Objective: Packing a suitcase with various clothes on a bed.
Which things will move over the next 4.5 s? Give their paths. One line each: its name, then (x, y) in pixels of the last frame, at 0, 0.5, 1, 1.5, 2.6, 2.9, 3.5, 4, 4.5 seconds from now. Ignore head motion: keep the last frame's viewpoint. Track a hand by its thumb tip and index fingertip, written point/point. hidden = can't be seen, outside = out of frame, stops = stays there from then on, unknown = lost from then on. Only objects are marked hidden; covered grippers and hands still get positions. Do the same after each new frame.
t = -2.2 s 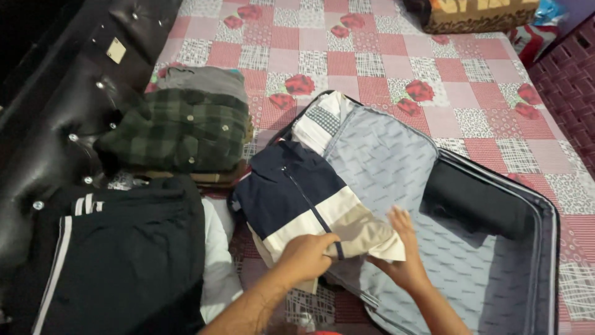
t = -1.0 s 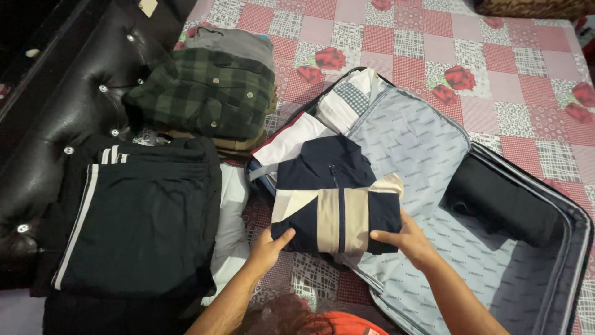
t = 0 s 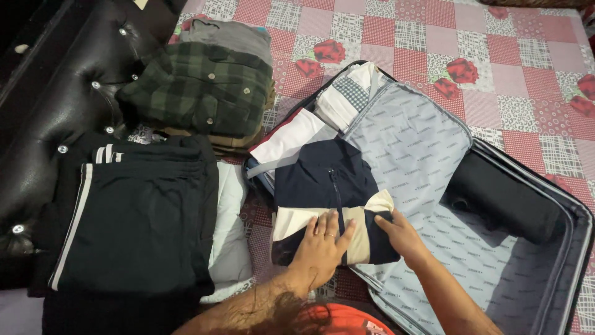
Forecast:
navy and beige zip jacket: (331, 207) (343, 205) (338, 208) (326, 211) (479, 259) (472, 234) (487, 226) (478, 224) (482, 223)
left hand: (333, 253)/(351, 220) (343, 221)/(349, 196) (333, 194)/(341, 174) (269, 208)/(268, 202) (449, 229)/(446, 210) (441, 207)/(430, 185) (457, 254)/(490, 213) (432, 230)/(479, 208) (436, 232)/(480, 206)
right hand: (377, 217)/(375, 212) (405, 228)/(382, 227) (366, 196)/(395, 160) (351, 189)/(370, 183) (504, 279)/(479, 277) (489, 250)/(477, 252) (463, 249)/(505, 225) (459, 265)/(474, 214) (470, 256)/(475, 211)

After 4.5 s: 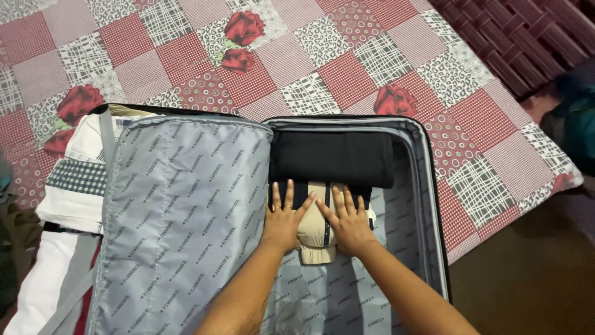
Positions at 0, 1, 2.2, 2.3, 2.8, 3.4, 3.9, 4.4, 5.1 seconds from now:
navy and beige zip jacket: (319, 220) (318, 213) (335, 191) stops
left hand: (298, 246)/(316, 192) (311, 243)/(309, 183) outside/(247, 323) outside/(222, 329) outside outside outside outside outside
right hand: (343, 239)/(317, 198) (330, 228)/(311, 191) outside/(201, 296) outside/(182, 321) outside outside outside outside outside

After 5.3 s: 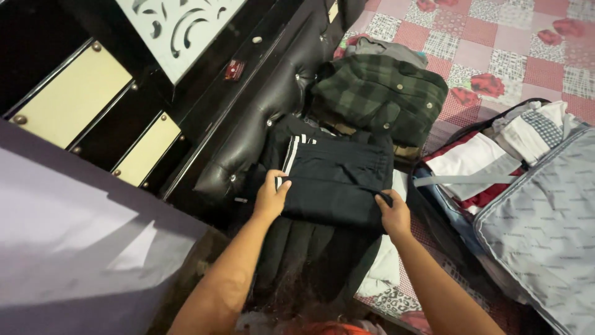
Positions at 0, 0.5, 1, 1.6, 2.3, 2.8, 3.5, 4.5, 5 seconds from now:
black track pants with white stripes: (335, 184) (336, 185) (338, 180) (337, 193) (348, 193) (421, 266) outside outside outside
left hand: (291, 185)/(285, 175) (299, 221)/(315, 186) (289, 194)/(300, 168) (295, 160)/(279, 155) (302, 189)/(301, 194) (411, 238)/(411, 259) outside outside outside
right hand: (377, 197)/(380, 195) (378, 197)/(387, 187) (377, 217)/(377, 199) (392, 195)/(385, 198) (352, 199)/(350, 195) (431, 276)/(409, 266) outside outside outside

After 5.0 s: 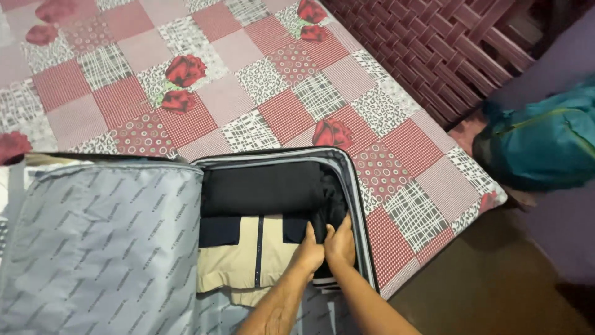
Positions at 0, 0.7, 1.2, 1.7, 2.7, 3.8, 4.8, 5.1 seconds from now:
black track pants with white stripes: (330, 228) (333, 222) (334, 234) (339, 248) stops
left hand: (328, 236)/(309, 220) (337, 282)/(336, 249) (326, 313)/(330, 285) outside/(252, 314) outside outside outside outside
right hand: (329, 227)/(352, 211) (329, 209)/(328, 198) (321, 257)/(329, 230) outside/(302, 306) outside outside outside outside

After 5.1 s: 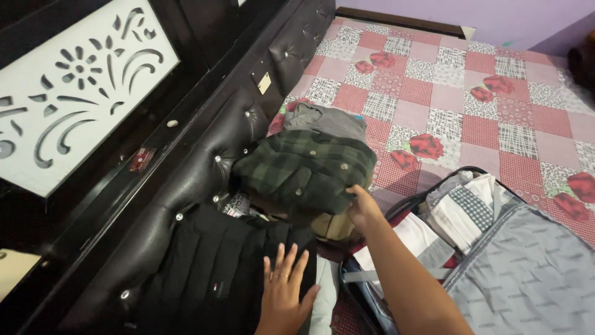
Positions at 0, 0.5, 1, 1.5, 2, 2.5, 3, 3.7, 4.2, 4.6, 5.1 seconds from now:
green plaid jacket: (307, 172) (313, 218) (333, 267) (280, 300) (288, 327) outside outside outside outside outside outside
left hand: (318, 286)/(305, 252) (278, 230)/(306, 228) (290, 299)/(302, 284) (148, 321)/(224, 299) outside/(249, 324) outside outside outside outside outside outside
right hand: (350, 188)/(349, 188) (335, 257)/(338, 250) (413, 296)/(367, 281) (349, 310)/(322, 302) outside/(313, 328) outside outside outside outside outside outside

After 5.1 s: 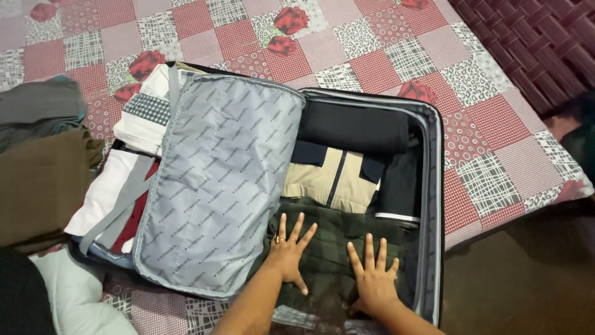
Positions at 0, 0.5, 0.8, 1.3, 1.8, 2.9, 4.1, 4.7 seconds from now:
left hand: (303, 294)/(315, 224) (304, 305)/(296, 232) (309, 303)/(298, 231) (313, 302)/(295, 245) (319, 305)/(301, 248) (185, 304)/(179, 279) (90, 217)/(37, 202) (61, 204)/(30, 211)
right hand: (349, 314)/(351, 243) (351, 287)/(346, 253) (354, 272)/(347, 248) (332, 311)/(345, 237) (332, 308)/(347, 236) (155, 276)/(148, 238) (133, 246)/(122, 215) (137, 244)/(126, 214)

